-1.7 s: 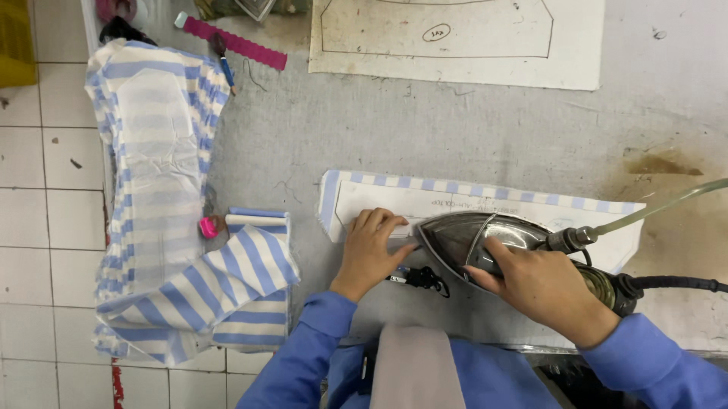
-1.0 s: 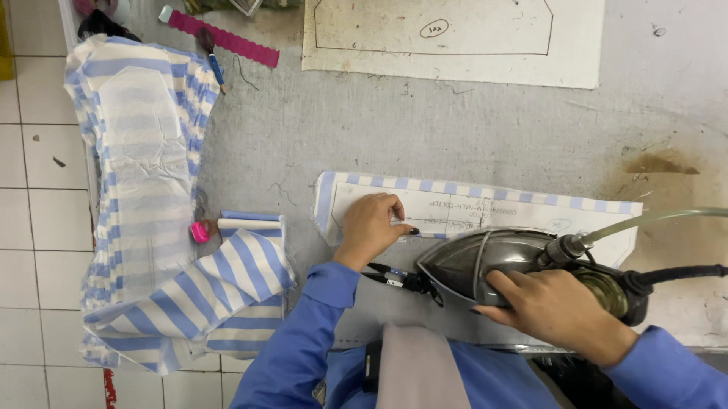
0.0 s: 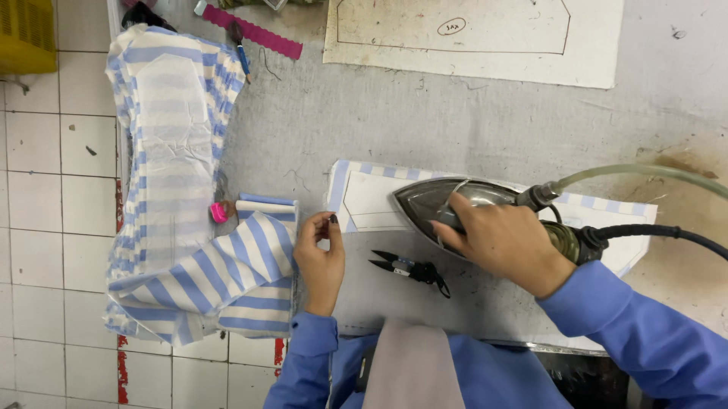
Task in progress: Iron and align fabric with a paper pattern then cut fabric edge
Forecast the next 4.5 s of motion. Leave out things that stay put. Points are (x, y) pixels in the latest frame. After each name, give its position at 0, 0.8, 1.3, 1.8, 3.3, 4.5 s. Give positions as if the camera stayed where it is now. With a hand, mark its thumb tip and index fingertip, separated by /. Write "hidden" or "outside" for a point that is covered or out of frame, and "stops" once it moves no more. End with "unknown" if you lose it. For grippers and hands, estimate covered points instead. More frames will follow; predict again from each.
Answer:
steel steam iron: (487, 220) outside hidden hidden (722, 221) (722, 221)
white paper collar pattern: (381, 202) (381, 202) (478, 117) (420, 241) (229, 370) (229, 370)
blue striped fabric piece: (489, 180) (464, 185) (464, 185) (464, 185) (464, 185) (490, 255)
blue striped fabric piece: (207, 276) (207, 276) (207, 276) (207, 276) (559, 301) (408, 266)
left hand: (334, 221)/(333, 216) (400, 230)/(381, 209) (383, 255)/(351, 225) (265, 266)/(240, 260) (423, 292)/(434, 289) (427, 291)/(410, 237)
right hand: (437, 228)/(459, 209) (712, 210)/(716, 187) (545, 182)/(574, 184) (528, 150)/(532, 132) (693, 309)/(689, 272) (444, 313)/(443, 304)

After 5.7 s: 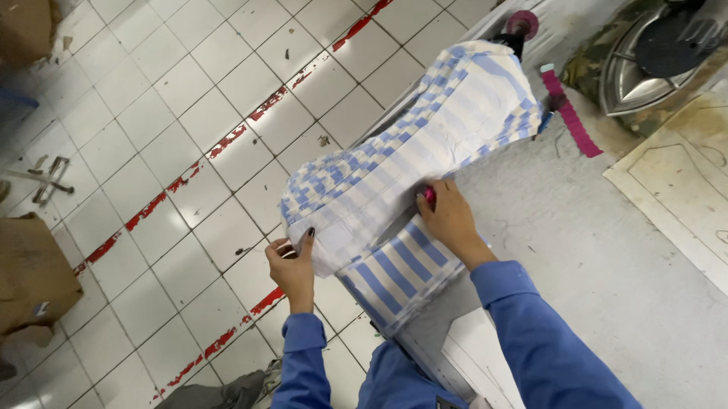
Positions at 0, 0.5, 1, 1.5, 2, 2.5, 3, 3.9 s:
thin white labelled paper: (404, 170) (402, 170) (417, 163) (671, 199) outside outside (566, 408) (508, 390)
left hand: (314, 234)/(286, 241) (318, 262)/(306, 265) (348, 268)/(347, 254) (399, 249)/(367, 206) outside outside outside (471, 334)/(470, 330)
right hand: (420, 197)/(428, 186) (406, 213)/(427, 180) (359, 261)/(355, 224) (636, 234)/(636, 221) outside outside outside/(567, 407) outside

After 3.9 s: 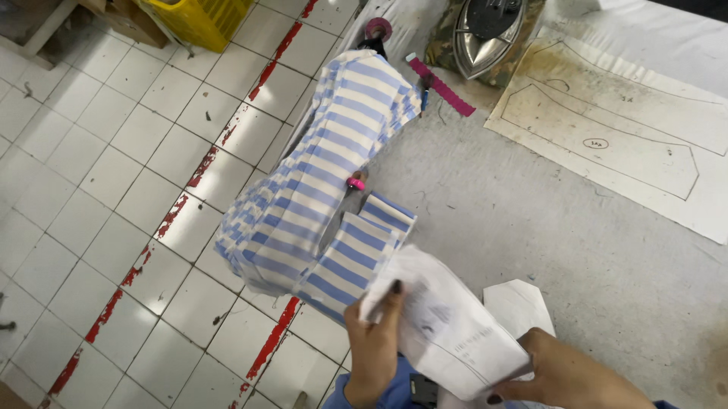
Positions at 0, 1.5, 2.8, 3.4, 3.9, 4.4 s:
thin white labelled paper: (455, 329) (457, 256) (315, 319) (282, 243) (355, 267) hidden
folded striped fabric bundle: (355, 256) (355, 256) (372, 250) (312, 345) (373, 286) (362, 259)
left hand: (401, 289)/(406, 289) (442, 259)/(429, 261) (312, 304)/(309, 294) (267, 271)/(265, 278) (344, 315)/(359, 291) (336, 281)/(320, 281)
right hand: (493, 390)/(500, 373) (492, 274)/(493, 275) (415, 240)/(421, 222) (357, 369)/(317, 359) (400, 277)/(366, 273) (402, 210)/(400, 185)

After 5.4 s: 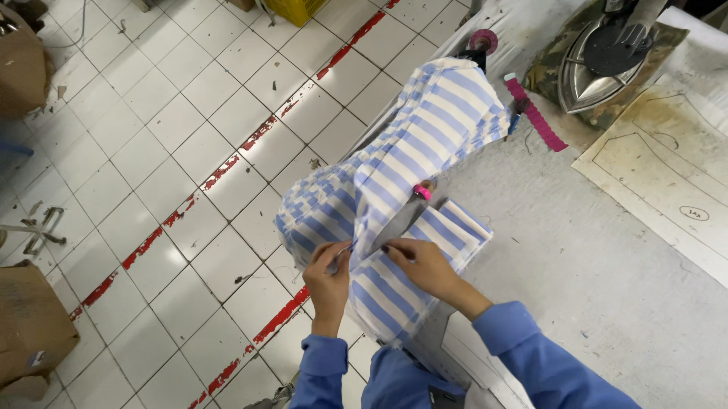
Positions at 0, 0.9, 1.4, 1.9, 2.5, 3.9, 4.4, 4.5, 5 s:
blue striped fabric piece: (404, 165) (623, 96) (642, 307) outside (626, 400) (635, 387) (603, 365) (626, 381) (650, 393)
left hand: (349, 252)/(351, 244) (302, 240)/(303, 229) (556, 355)/(550, 291) (558, 403)/(550, 405) (507, 306)/(492, 293) (522, 267)/(522, 265) (519, 265)/(516, 262) (517, 263)/(519, 260) (524, 260)/(526, 255)
right hand: (387, 250)/(382, 244) outside (552, 394)/(568, 330) outside outside outside outside outside outside

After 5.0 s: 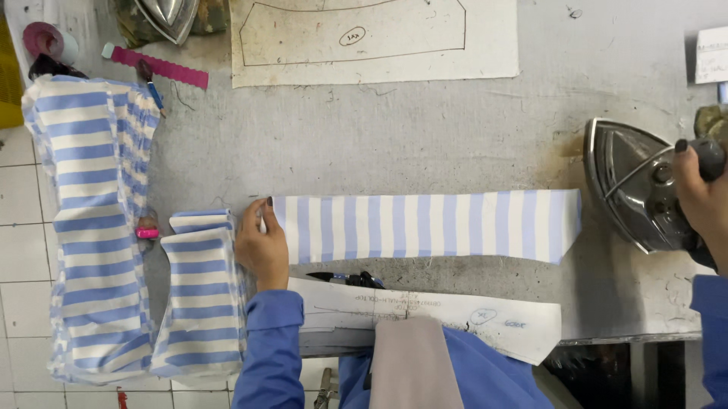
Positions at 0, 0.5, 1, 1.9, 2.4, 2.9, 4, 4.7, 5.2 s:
steel steam iron: (654, 187) (634, 188) stops
white paper collar pattern: (415, 309) (415, 309) (427, 315) (427, 224) (422, 222) (422, 222) stops
blue striped fabric piece: (421, 225) (421, 223) (418, 199) stops
left hand: (263, 209)/(260, 203) (317, 269)/(310, 258) (298, 320)/(278, 311) (286, 228)/(279, 244) (280, 224)/(278, 243) (283, 222)/(278, 242) (277, 225)/(273, 243) stops
right hand: (679, 152)/(704, 156) (481, 272)/(463, 262) (558, 334)/(561, 333) (564, 213)/(573, 229) (582, 228)/(587, 227) (577, 228)/(584, 226) (569, 228)/(575, 224) stops

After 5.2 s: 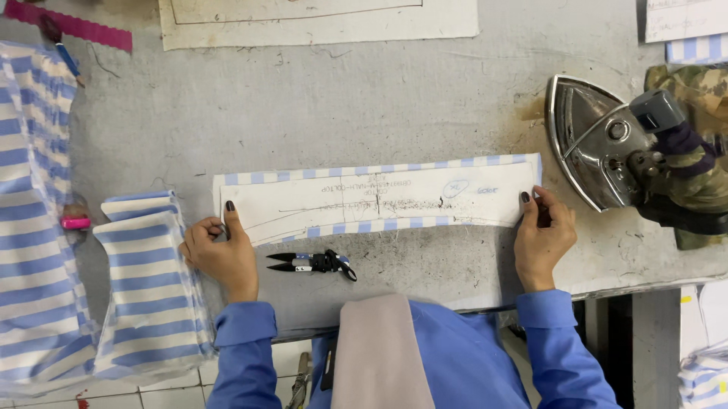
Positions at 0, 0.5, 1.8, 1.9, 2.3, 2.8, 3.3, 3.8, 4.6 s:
left hand: (229, 208)/(222, 228) (220, 224)/(220, 225) (213, 206)/(212, 204) (213, 202)/(212, 200) (235, 209)/(203, 211) (241, 205)/(210, 213) (248, 205)/(235, 191) (348, 177)/(342, 173) (358, 169)/(353, 170)
right hand: (531, 197)/(538, 189) (531, 202)/(534, 190) (519, 197)/(531, 189) (519, 200)/(531, 190) (508, 207)/(532, 189) (510, 205)/(536, 191) (509, 207)/(509, 188) (399, 174)/(407, 169) (380, 166)/(391, 161)

